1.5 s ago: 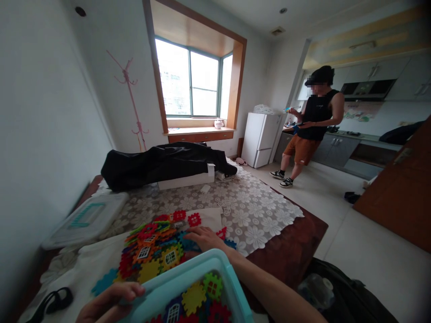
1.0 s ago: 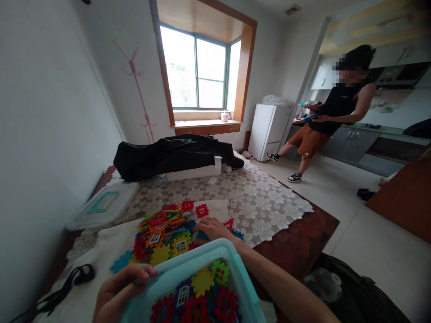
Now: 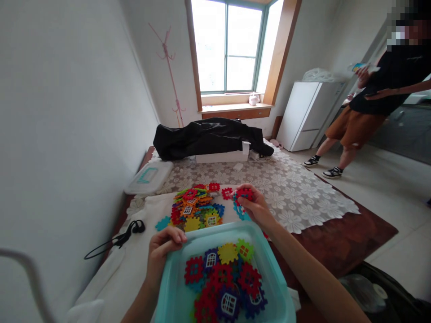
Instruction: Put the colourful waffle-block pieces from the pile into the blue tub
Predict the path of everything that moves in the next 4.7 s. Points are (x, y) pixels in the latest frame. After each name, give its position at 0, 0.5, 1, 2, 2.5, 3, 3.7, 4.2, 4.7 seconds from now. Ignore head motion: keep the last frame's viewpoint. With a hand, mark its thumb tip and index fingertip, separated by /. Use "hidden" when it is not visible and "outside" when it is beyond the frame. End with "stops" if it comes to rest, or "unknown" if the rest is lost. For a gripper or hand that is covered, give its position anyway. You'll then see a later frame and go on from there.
light blue plastic tub: (224, 280) (223, 278) (221, 276) (220, 273) (220, 277) (219, 288) (222, 289) stops
red and teal waffle pieces: (244, 199) (227, 261) (227, 261) (227, 261) hidden hidden hidden hidden hidden
teal waffle pieces: hidden (249, 218) (247, 214) (245, 201) (233, 241) (223, 264) stops
green, blue and red waffle pieces: hidden hidden hidden hidden hidden (249, 218) (245, 214) (238, 200) (239, 261)
right hand: (236, 198)/(238, 189) (250, 200)/(230, 203) (246, 220)/(240, 205) (243, 206)/(239, 202) (241, 224)/(231, 215) (259, 236)/(247, 223) (243, 222)/(234, 215) (238, 195)/(238, 190) (232, 199)/(226, 200)

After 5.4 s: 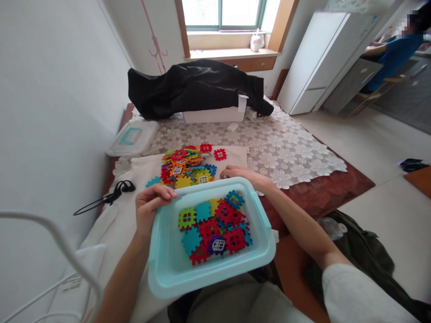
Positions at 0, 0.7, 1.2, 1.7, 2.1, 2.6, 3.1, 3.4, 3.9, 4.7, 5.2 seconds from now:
yellow waffle piece and white window piece: (228, 176) (234, 178) (225, 199) (215, 236) stops
blue and red waffle pieces: hidden hidden hidden (213, 166) (213, 167) (218, 169) (229, 152) (217, 247) stops
right hand: (226, 185)/(222, 184) (231, 188)/(232, 187) (240, 166)/(222, 171) (214, 176)/(211, 163) (215, 174)/(212, 165) (218, 175)/(212, 163) (231, 155)/(234, 147) (228, 164)/(218, 172) (212, 182)/(204, 170) (213, 190)/(206, 178) (215, 188)/(207, 182)

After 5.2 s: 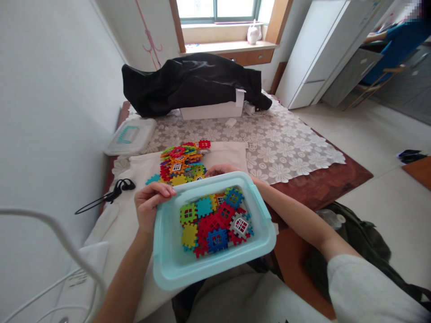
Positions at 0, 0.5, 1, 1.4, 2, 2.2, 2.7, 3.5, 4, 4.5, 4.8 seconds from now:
green and blue waffle pieces: (209, 174) (208, 171) (208, 172) (210, 172) (219, 172) (224, 166) (231, 158) (232, 208) stops
yellow waffle pieces with grey window piece: (178, 180) (178, 180) (178, 180) (178, 180) (178, 180) (178, 180) (178, 180) (178, 180) (177, 179) (167, 172) (147, 171)
left hand: (170, 194)/(166, 197) (170, 194)/(166, 197) (170, 194)/(166, 197) (170, 194)/(166, 197) (170, 194)/(167, 197) (170, 194)/(166, 197) (171, 195)/(167, 196) (164, 177)/(159, 169) (175, 181)/(171, 180) (164, 177)/(156, 174) (148, 173)/(138, 174)
right hand: (214, 184)/(206, 178) (213, 185)/(205, 180) (213, 185)/(204, 178) (214, 181)/(211, 177) (218, 181)/(212, 179) (217, 173)/(215, 171) (232, 150)/(223, 152) (231, 144)/(213, 166) (223, 154)/(213, 167) (220, 158)/(213, 169) (219, 159)/(213, 169)

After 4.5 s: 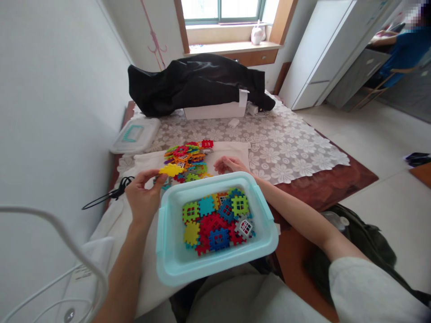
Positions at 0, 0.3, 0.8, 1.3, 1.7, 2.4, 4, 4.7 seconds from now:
yellow waffle pieces with grey window piece: (171, 170) (152, 169) (160, 180) (166, 186) (176, 203) (186, 222) stops
yellow waffle piece: hidden hidden hidden hidden hidden (166, 184) (201, 223) (201, 223)
left hand: (167, 175)/(160, 172) (152, 171)/(142, 172) (157, 183)/(152, 177) (159, 186)/(158, 178) (166, 191)/(165, 186) (165, 177)/(163, 178) (176, 199)/(177, 190) (178, 207)/(178, 204)
right hand: (223, 157)/(215, 168) (222, 158)/(216, 168) (222, 158)/(215, 168) (222, 159)/(214, 167) (221, 159)/(215, 168) (222, 158)/(220, 167) (216, 164)/(214, 163) (214, 179)/(205, 165)

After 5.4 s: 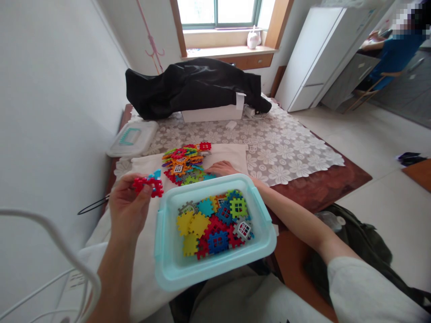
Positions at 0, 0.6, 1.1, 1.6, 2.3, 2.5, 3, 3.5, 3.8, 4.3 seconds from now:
red window-frame and teal waffle pieces: (150, 184) (189, 213) stops
teal, yellow and white waffle pieces: (208, 176) (215, 176) (222, 172) (230, 167) (225, 209) stops
green waffle piece and grey window piece: (192, 178) (192, 178) (192, 178) (192, 178) (192, 178) (187, 182) (159, 187) (195, 216) stops
left hand: (153, 184)/(143, 180) (173, 199)/(176, 193) (178, 186)/(178, 179) (181, 195)/(185, 182) (183, 199)/(188, 187) (182, 197)/(184, 188) (159, 189)/(151, 182) (162, 183)/(168, 183) (177, 213)/(180, 207) unknown
right hand: (213, 183)/(204, 175) (217, 184)/(211, 183) unknown

